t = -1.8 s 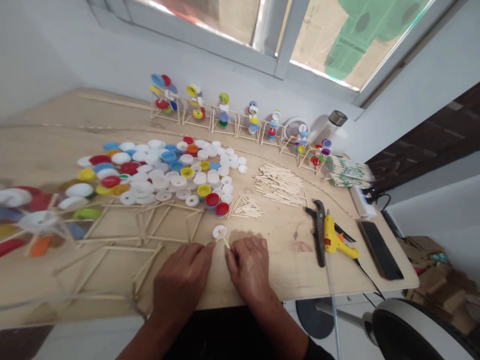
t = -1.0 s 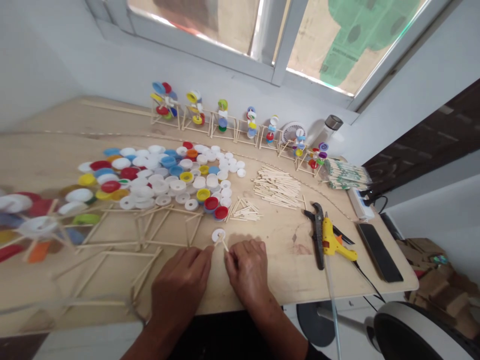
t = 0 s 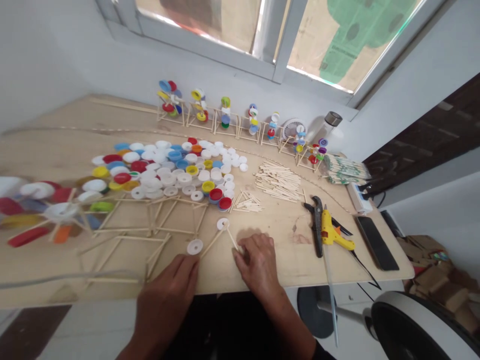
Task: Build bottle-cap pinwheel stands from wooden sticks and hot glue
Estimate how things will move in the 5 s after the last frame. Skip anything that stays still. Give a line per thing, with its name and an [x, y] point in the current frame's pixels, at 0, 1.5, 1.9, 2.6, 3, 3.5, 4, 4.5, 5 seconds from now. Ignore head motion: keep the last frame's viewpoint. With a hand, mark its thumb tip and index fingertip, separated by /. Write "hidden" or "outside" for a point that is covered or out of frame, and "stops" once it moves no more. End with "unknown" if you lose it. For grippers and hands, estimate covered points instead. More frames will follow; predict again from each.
wooden stick: hidden hidden hidden hidden hidden [246, 249] [215, 260] [208, 258] [208, 257]
white bottle cap with a hole: [195, 247] [216, 216] [212, 216] stops
left hand: [194, 265]/[197, 263] [214, 224]/[213, 226] [220, 260]/[226, 252] [217, 267]/[225, 261] [218, 267]/[226, 260] [218, 266]/[225, 263] [192, 266]/[197, 250] [196, 263]/[199, 245] [198, 264]/[203, 254]
right hand: [238, 250]/[238, 250] [250, 251]/[246, 256] [256, 247]/[250, 249] [285, 202]/[283, 200] [282, 201]/[280, 201] [251, 251]/[250, 255] [228, 260]/[228, 268] [219, 257]/[220, 266] [218, 255]/[219, 264]

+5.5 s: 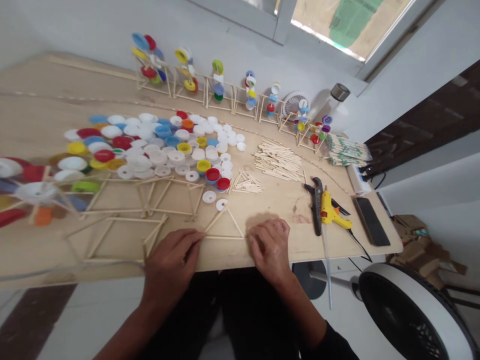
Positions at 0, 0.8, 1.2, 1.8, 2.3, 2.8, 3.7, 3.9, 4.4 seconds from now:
right hand: [255, 235]/[251, 238] [246, 238]/[244, 241] [246, 237]/[244, 241] [245, 239]/[244, 242] [245, 240]/[244, 242] [244, 240]/[245, 241] [246, 238]/[244, 235] stops

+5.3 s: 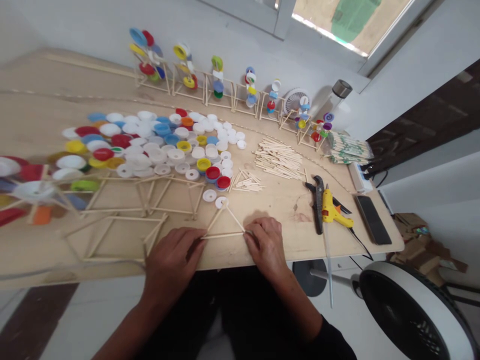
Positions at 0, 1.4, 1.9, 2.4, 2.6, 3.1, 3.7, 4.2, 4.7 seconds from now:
right hand: [247, 233]/[245, 234] [248, 233]/[245, 234] [248, 232]/[245, 234] [248, 232]/[244, 234] [248, 232]/[244, 234] [249, 231]/[245, 234] [249, 231]/[244, 234] [250, 230]/[246, 229] [225, 228]/[220, 208]

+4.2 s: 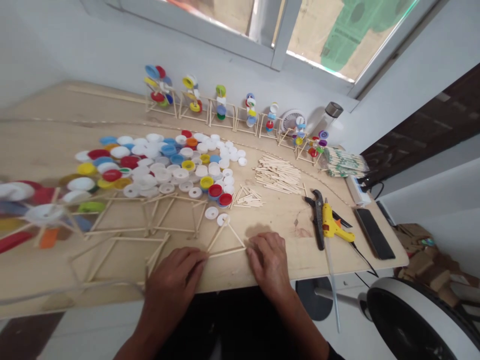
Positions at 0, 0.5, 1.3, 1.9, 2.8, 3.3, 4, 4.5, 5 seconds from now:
wooden stick: [227, 252] [217, 254] [214, 254] [215, 255] [224, 259] [223, 263] [249, 250] [245, 252] [241, 263]
left hand: [203, 261]/[206, 260] [203, 261]/[208, 261] [203, 262]/[207, 260] [201, 262]/[206, 261] [203, 264]/[207, 263] [199, 265]/[200, 257] [186, 259]/[189, 255] [144, 302]/[149, 300] [41, 310]/outside
right hand: [252, 248]/[248, 246] [227, 245]/[222, 225] [224, 246]/[220, 227] [226, 247]/[222, 226] [241, 254]/[235, 248] [244, 257]/[240, 261] [267, 252]/[265, 254] [265, 252]/[266, 250] [265, 249]/[267, 247]

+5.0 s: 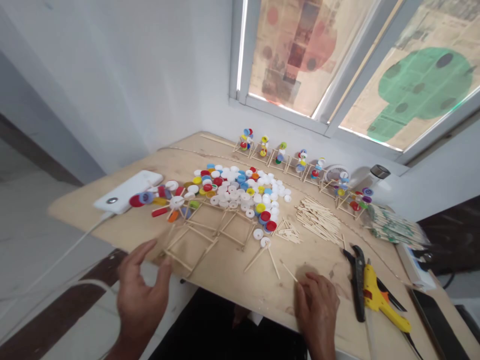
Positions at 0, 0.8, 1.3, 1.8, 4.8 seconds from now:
bottle-cap pinwheel with red, blue and white caps: [149, 196] [149, 196] [149, 196] hidden [191, 315]
white power cable: [94, 283] [49, 267] [51, 276] stops
left hand: [168, 258]/[156, 240] [123, 213]/[122, 207] [127, 178]/[128, 178] unknown
right hand: [299, 285]/[300, 285] [287, 266]/[287, 259] [218, 213]/[212, 216] [220, 234]/[213, 238] [194, 339]/[183, 351]

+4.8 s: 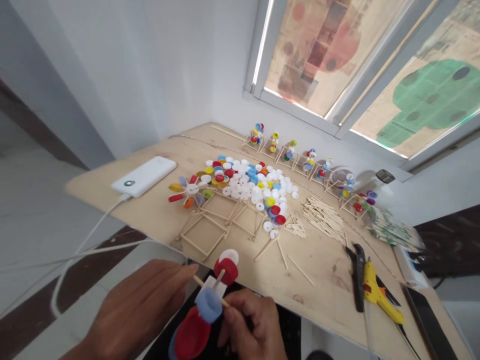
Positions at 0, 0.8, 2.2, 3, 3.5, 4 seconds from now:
bottle-cap pinwheel with red, blue and white caps: [210, 295] [224, 285] [237, 284] [249, 263] [225, 216] [209, 220]
left hand: [183, 289]/[203, 285] [204, 258]/[211, 267] [210, 246]/[211, 250] [200, 270]/[202, 271] [184, 227]/[176, 210] [184, 216]/[187, 209]
right hand: [224, 312]/[209, 323] [240, 301]/[228, 319] [252, 298]/[245, 321] [261, 280]/[253, 297] [235, 228]/[228, 232] [220, 227]/[215, 231]

